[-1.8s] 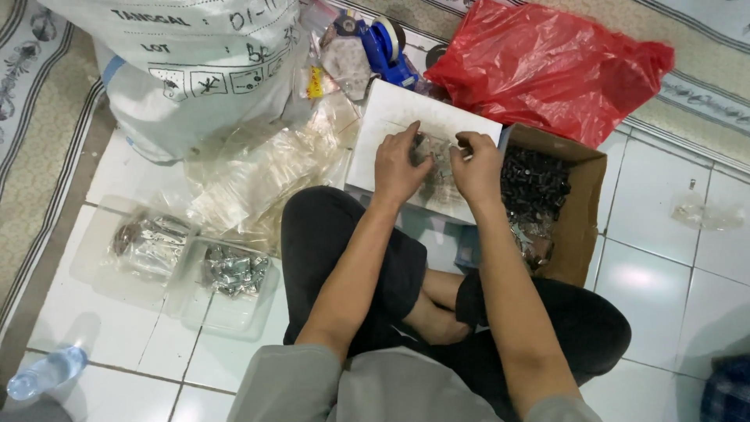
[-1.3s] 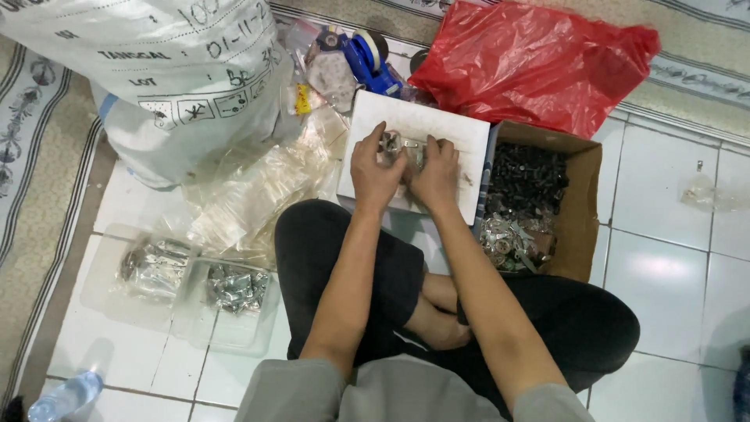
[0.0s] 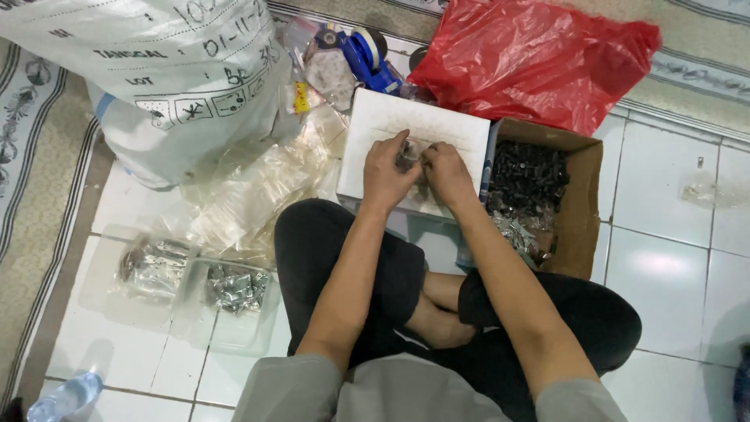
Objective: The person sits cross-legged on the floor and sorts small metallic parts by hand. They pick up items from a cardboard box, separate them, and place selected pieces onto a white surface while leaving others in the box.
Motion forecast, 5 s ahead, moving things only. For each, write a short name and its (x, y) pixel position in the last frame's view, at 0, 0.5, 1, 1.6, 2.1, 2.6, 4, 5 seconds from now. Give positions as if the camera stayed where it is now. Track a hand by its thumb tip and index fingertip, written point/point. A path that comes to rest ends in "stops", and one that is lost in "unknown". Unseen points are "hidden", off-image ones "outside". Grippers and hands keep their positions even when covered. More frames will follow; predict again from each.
right hand: (427, 163)/(424, 162) (426, 152)/(419, 137) (423, 139)/(420, 125) (419, 165)/(432, 164) (417, 155)/(426, 150) (441, 145)/(442, 135) (416, 161)/(414, 154) (438, 158)/(436, 155)

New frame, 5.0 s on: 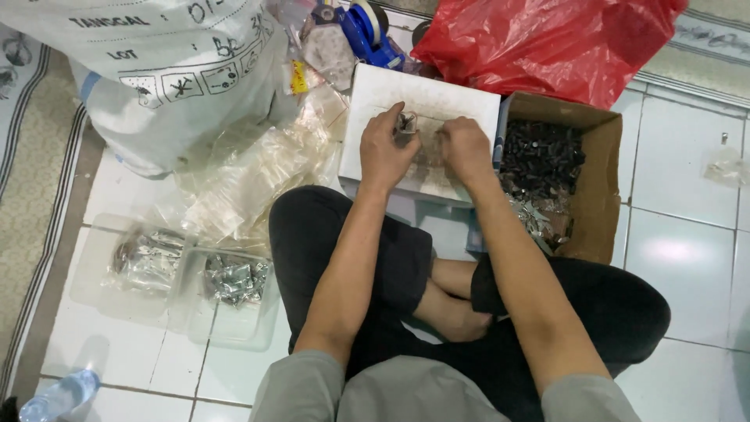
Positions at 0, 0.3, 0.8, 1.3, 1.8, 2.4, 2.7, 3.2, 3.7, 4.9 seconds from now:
small clear bag of metal parts: (417, 135) (430, 140) (432, 142) (429, 140) (439, 153) (449, 176) (449, 179) (453, 178) (457, 174) (445, 173)
left hand: (417, 135)/(402, 105) (432, 146)/(425, 112) (432, 151)/(429, 114) (429, 152)/(428, 114) (435, 142)/(442, 133) (451, 168)/(452, 164) (454, 175)/(457, 172) (453, 168)/(454, 170) (465, 191)/(454, 178) (443, 173)/(435, 160)
right hand: (444, 137)/(442, 134) (445, 154)/(443, 142) (453, 127)/(458, 123) (434, 137)/(442, 126) (455, 138)/(449, 131) (460, 166)/(461, 160) (459, 176)/(461, 173) (472, 171)/(471, 166) (462, 182)/(462, 176) (461, 158)/(457, 156)

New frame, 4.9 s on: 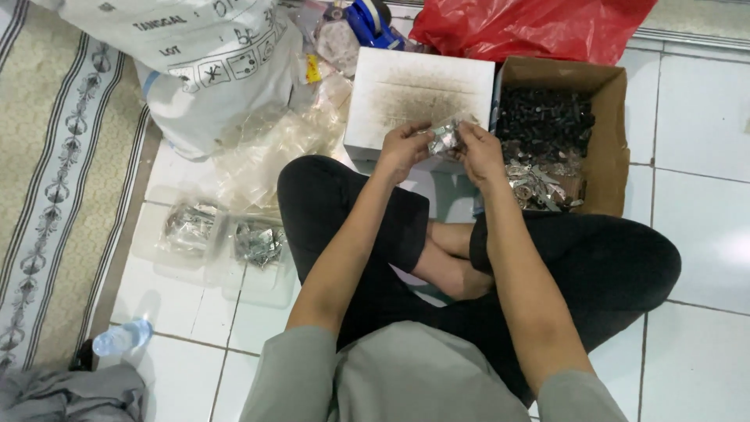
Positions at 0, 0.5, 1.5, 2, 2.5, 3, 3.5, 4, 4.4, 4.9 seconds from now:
small clear bag of metal parts: (444, 138) (349, 139) (287, 216) (263, 246) stops
bunch of silver metal clips: hidden hidden hidden hidden hidden hidden hidden (532, 157) (521, 145) (513, 145)
left hand: (437, 133)/(431, 124) (328, 147)/(326, 131) (251, 202)/(242, 186) (498, 160)/(506, 149) (483, 131)/(488, 125) (482, 139)/(485, 134) (476, 144)/(480, 139) (529, 162)/(534, 156) (519, 132)/(526, 140) (514, 126)/(521, 135)
right hand: (457, 121)/(456, 123) (362, 127)/(357, 126) (359, 163)/(357, 151) (519, 186)/(520, 168) (507, 186)/(507, 173) (507, 175)/(504, 164) (502, 179)/(501, 175) (532, 162)/(534, 165) (533, 144)/(537, 134) (526, 170)/(528, 161)

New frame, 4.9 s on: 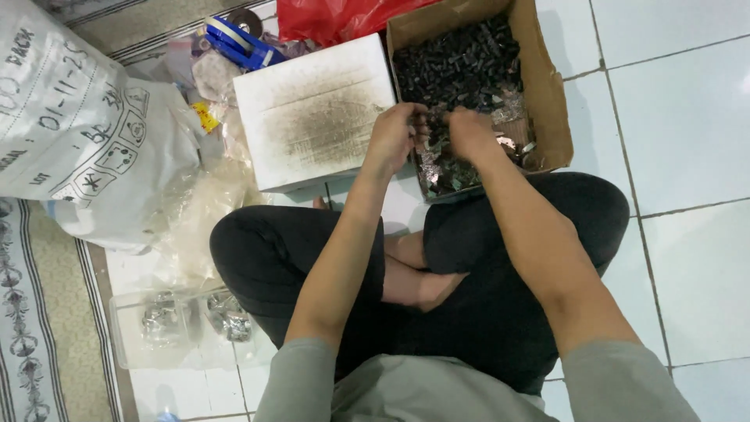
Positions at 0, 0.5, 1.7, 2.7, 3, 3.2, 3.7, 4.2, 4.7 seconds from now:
bunch of silver metal clips: (421, 124) (464, 112) (473, 119) (452, 116) (464, 112) (471, 106) (470, 111) (465, 114) (450, 101)
left hand: (414, 104)/(426, 110) (466, 97)/(462, 105) (458, 127)/(460, 134) (451, 114)/(458, 110) (466, 102)/(466, 100) (471, 104)/(467, 100) (466, 102)/(467, 105) (458, 102)/(466, 102) (440, 106)/(449, 86)
right hand: (457, 134)/(457, 122) (470, 105)/(472, 100) (490, 123)/(490, 116) (477, 115)/(483, 110) (471, 110)/(477, 110) (469, 112)/(476, 106) (471, 114)/(473, 104) (483, 113)/(484, 104) (445, 102)/(456, 83)

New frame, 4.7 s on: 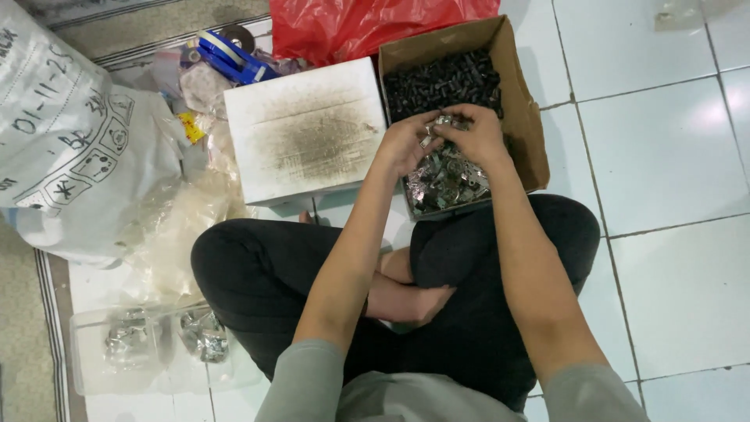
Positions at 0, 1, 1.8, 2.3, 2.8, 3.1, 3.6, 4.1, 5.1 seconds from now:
bunch of silver metal clips: (438, 127) (319, 130) stops
left hand: (430, 131)/(438, 113) (295, 120)/(308, 106) (444, 133)/(456, 125) (459, 115)/(458, 118) (453, 110)/(450, 117) (457, 130)/(458, 132) (449, 130)/(450, 134) (450, 126)/(447, 128) (460, 104)/(467, 107)
right hand: (434, 128)/(444, 110) (320, 126)/(311, 118) (491, 134)/(493, 124) (482, 124)/(480, 119) (469, 133)/(473, 129) (492, 131)/(487, 122) (480, 131)/(471, 127) (464, 134)/(463, 131) (470, 109)/(471, 106)

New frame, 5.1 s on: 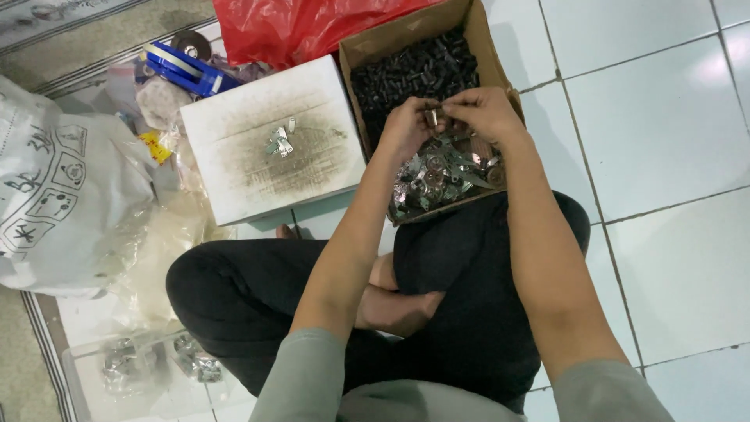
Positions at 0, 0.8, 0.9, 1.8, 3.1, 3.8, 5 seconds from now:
handful of small metal pieces: (431, 117) (451, 129) (446, 125) (431, 116) (430, 125) (408, 127) (427, 130)
left hand: (433, 102)/(442, 103) (442, 137)/(447, 141) (439, 132)/(442, 135) (429, 105)/(438, 106) (425, 113)/(427, 113) (409, 106)/(414, 112) (428, 139)/(423, 118)
right hand: (444, 108)/(445, 103) (469, 132)/(469, 127) (462, 128)/(459, 125) (466, 100)/(463, 99) (452, 130)/(447, 124) (442, 129)/(443, 118) (445, 129)/(446, 117)

